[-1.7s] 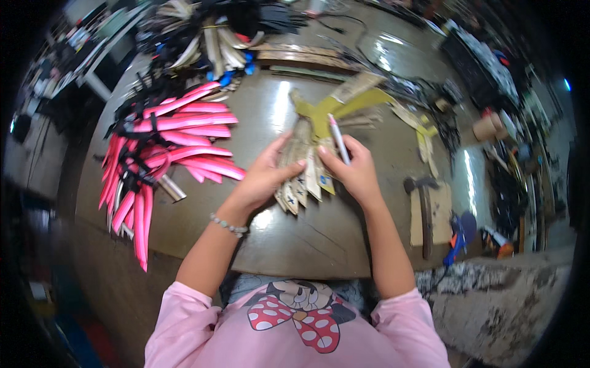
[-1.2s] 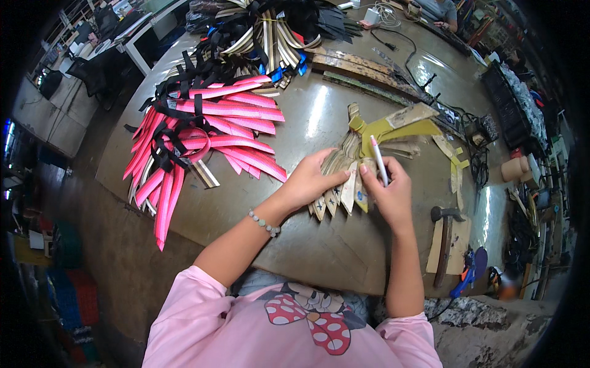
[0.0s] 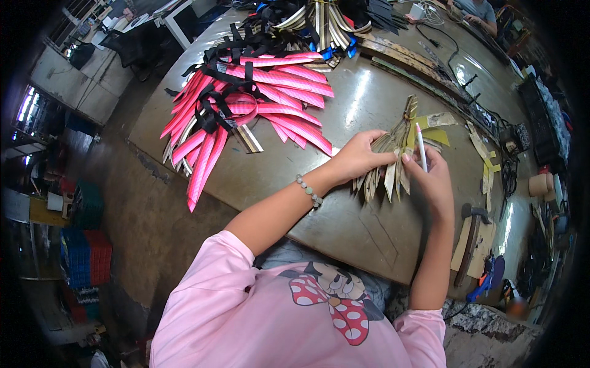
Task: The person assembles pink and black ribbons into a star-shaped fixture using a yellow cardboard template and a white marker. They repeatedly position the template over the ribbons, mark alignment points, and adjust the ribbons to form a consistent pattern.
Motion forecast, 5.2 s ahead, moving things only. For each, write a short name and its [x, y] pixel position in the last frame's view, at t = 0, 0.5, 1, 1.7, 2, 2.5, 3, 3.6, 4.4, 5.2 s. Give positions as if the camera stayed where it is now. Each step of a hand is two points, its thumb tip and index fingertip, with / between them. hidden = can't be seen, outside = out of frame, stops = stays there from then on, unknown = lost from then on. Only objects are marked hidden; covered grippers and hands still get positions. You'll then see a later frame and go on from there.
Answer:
white marker pen: [421, 148] [419, 148] [421, 145] [415, 138] [486, 231] [497, 364] [460, 277] [428, 252] [425, 255] hidden
yellow Y-shaped cardboard template: [414, 129] [411, 129] [407, 125] [403, 118] [489, 221] [505, 338] [485, 247] [440, 228] [434, 223] [81, 219]
bundle of cardboard templates: [398, 147] [396, 150] [392, 140] [390, 126] [483, 147] [496, 169] stops
pile of pink and black straps: [230, 106] [230, 106] [230, 106] [230, 106] [230, 106] [230, 106] [240, 94] [251, 87] [254, 80] [347, 118]
left hand: [398, 158]/[398, 146] [395, 161]/[392, 142] [391, 159]/[387, 142] [381, 123]/[380, 134] [480, 142]/[476, 151] [252, 148]/[249, 139] [232, 111]/[219, 101] [228, 86]/[196, 58] [239, 67]/[215, 31] [315, 130]/[291, 69]
right hand: [403, 156]/[411, 155] [398, 157]/[406, 154] [407, 150]/[407, 144] [397, 145]/[401, 150] [472, 241]/[465, 233] outside [477, 261]/[473, 253] [432, 235]/[426, 228] [423, 237]/[416, 225] outside/[253, 330]

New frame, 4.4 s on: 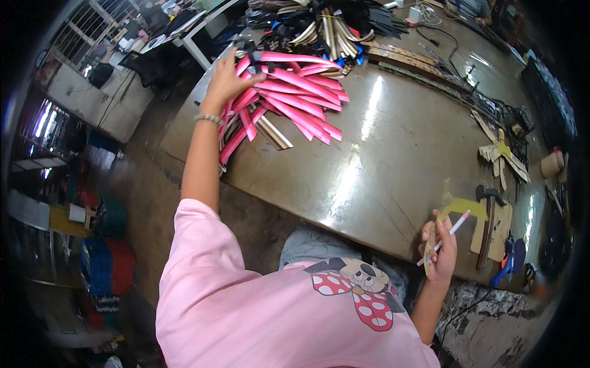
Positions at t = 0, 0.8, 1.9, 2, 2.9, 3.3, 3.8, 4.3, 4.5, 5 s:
white marker pen: [444, 237] hidden [425, 230] [425, 237] [417, 233] [412, 231] [412, 236] [422, 231] [409, 216] [407, 221]
yellow Y-shaped cardboard template: [449, 205] [169, 141] [415, 212] [411, 219] [402, 213] [394, 215] [390, 222] [397, 199] [394, 192] [393, 192]
pile of pink and black straps: [277, 90] [357, 115] [435, 127] [421, 128] stops
pink V-shaped strap with black ribbon: hidden hidden [449, 114] [454, 114] [387, 187] [393, 190] [391, 189] [387, 190] [386, 186] [392, 189]
left hand: [263, 80]/[237, 48] [334, 132]/[308, 78] [443, 123]/[451, 107] [439, 124]/[448, 111] [296, 126]/[292, 130] [399, 186]/[400, 172] [392, 196]/[404, 186] [358, 163]/[357, 153] [357, 208]/[368, 188] [354, 206]/[363, 196]
right hand: [440, 220]/[433, 210] [300, 341]/[286, 289] [419, 236]/[428, 221] [415, 242]/[423, 230] [411, 235]/[419, 219] [402, 232]/[411, 218] [403, 240]/[408, 225] [404, 226]/[415, 210] [400, 220]/[407, 205] [402, 223]/[407, 204]

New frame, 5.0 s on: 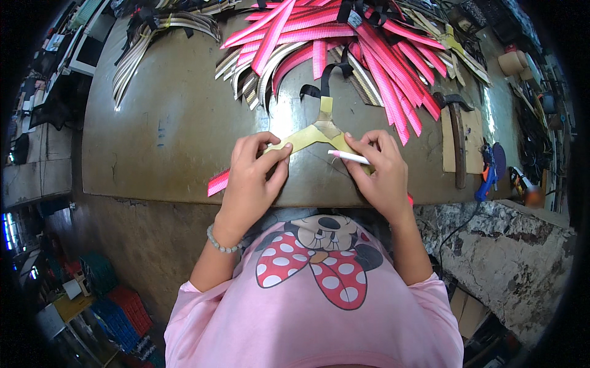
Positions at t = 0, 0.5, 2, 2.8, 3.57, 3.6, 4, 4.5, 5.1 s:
white marker pen: [355, 158] [392, 153] [359, 100] [313, 122] [333, 110] [345, 112] [416, 158] [398, 144] [384, 180]
yellow Y-shaped cardboard template: [324, 130] [323, 134] [325, 131] [311, 133] [323, 127] [324, 125] [401, 129] [373, 131] [352, 154]
pink V-shaped strap with black ribbon: [321, 127] [317, 129] [317, 129] [317, 129] [317, 129] [317, 129] [289, 110] [126, 130] [128, 129]
left hand: [282, 164]/[288, 148] [329, 142]/[327, 113] [365, 170]/[330, 115] [320, 189]/[300, 157] [319, 186]/[304, 151] [317, 182]/[300, 146] [260, 124]/[257, 113] [157, 78]/[153, 69] outside
right hand: [349, 162]/[348, 138] [406, 177]/[399, 146] [352, 113]/[336, 101] [312, 135]/[297, 123] [321, 152]/[319, 127] [336, 136]/[340, 110] [398, 156]/[402, 163] [392, 146]/[389, 123] [366, 174]/[365, 149]

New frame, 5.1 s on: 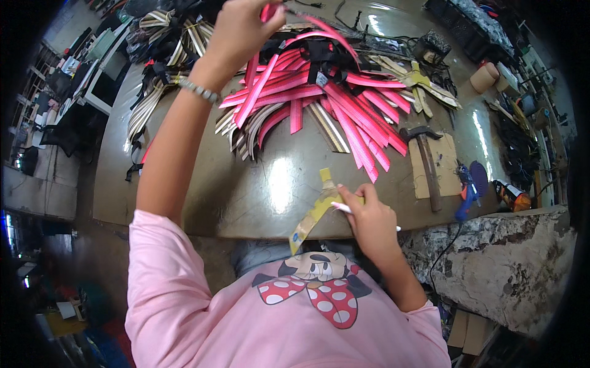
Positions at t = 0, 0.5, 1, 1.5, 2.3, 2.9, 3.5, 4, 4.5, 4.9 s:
white marker pen: [361, 214] [324, 229] [317, 198] [330, 202] [322, 211] [320, 210] [330, 193] [390, 218] [368, 231] [398, 191]
yellow Y-shaped cardboard template: [331, 194] [286, 211] [288, 185] [302, 175] [293, 185] [287, 180] stops
pink V-shaped strap with black ribbon: [281, 11] [283, 171] [286, 172] [290, 167] [285, 171] stops
left hand: [281, 12]/outside [248, 197]/[252, 186] [274, 187]/[273, 166] [277, 206]/[276, 183] [268, 99]/[261, 91] [264, 206]/[268, 190] [287, 196]/[280, 179] [330, 206]/[282, 175] [331, 204]/[280, 173] [336, 206]/[287, 169]
right hand: [345, 211]/[342, 189] [318, 226]/[308, 204] [315, 196]/[306, 174] [319, 196]/[320, 172] [320, 204]/[310, 183] [317, 204]/[309, 181] [329, 197]/[324, 161] [382, 201]/[363, 201] [349, 206]/[357, 209] [360, 178]/[371, 183]

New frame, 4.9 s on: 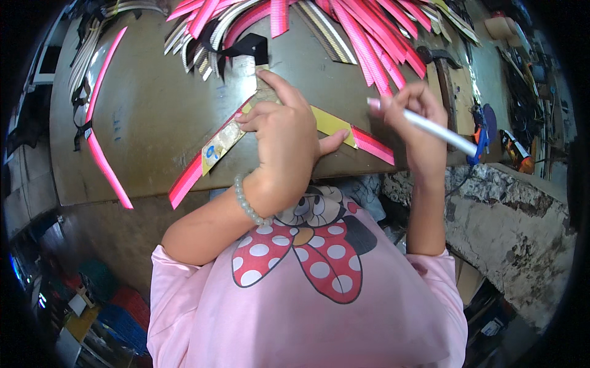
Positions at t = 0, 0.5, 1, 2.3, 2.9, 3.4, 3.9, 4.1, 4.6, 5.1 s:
white marker pen: [424, 125] [315, 37] [316, 23] [242, 139] [244, 164] [313, 125] [386, 128] [411, 119] [376, 137] [341, 136]
yellow Y-shaped cardboard template: [265, 98] [278, 96] [279, 91] [289, 85] [284, 87] [271, 92] [328, 84] [375, 59] [391, 58] [286, 111]
pink V-shaped strap with black ribbon: [264, 95] [264, 95] [264, 95] [264, 95] [264, 95] [264, 95] [317, 113] [290, 104] [86, 131] [89, 124]
left hand: [333, 131]/[267, 85] [335, 136]/[275, 90] [337, 131]/[274, 85] [287, 163]/[266, 129] [292, 172]/[271, 129] [273, 148]/[247, 121] [300, 133]/[289, 103] [280, 127]/[277, 97] [83, 140]/[72, 139] outside
right hand: [375, 100]/[388, 108] [266, 55]/[291, 51] [264, 39]/[284, 38] [203, 145]/[227, 141] [204, 154]/[221, 149] [289, 107]/[287, 85] [380, 117]/[382, 97] [413, 107]/[423, 92] [382, 121]/[382, 91] [341, 130]/[333, 117]

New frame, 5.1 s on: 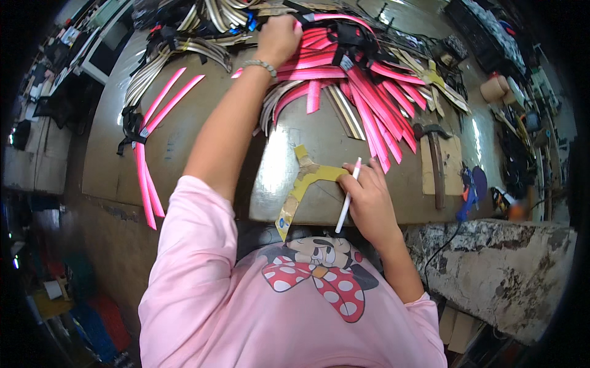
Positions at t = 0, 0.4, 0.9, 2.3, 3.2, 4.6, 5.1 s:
white marker pen: [348, 195] [321, 219] [357, 191] [336, 195] [331, 195] [416, 160] [345, 122]
yellow Y-shaped cardboard template: [309, 171] [276, 203] [306, 166] [309, 158] [304, 155] [301, 153] [311, 152]
pink V-shaped strap with black ribbon: [302, 20] [328, 118] [295, 156] [306, 148] stops
left hand: [303, 27]/[293, 25] [308, 134]/[310, 112] [288, 154]/[283, 134] [285, 183]/[291, 160] [283, 180]/[287, 162] [342, 192]/[303, 147] [354, 185]/[311, 140]
right hand: [349, 191]/[344, 180] [319, 223]/[315, 212] [355, 192]/[348, 174] [335, 189]/[331, 179] [329, 189]/[330, 178] [388, 150]/[387, 153] [304, 121]/[315, 122]

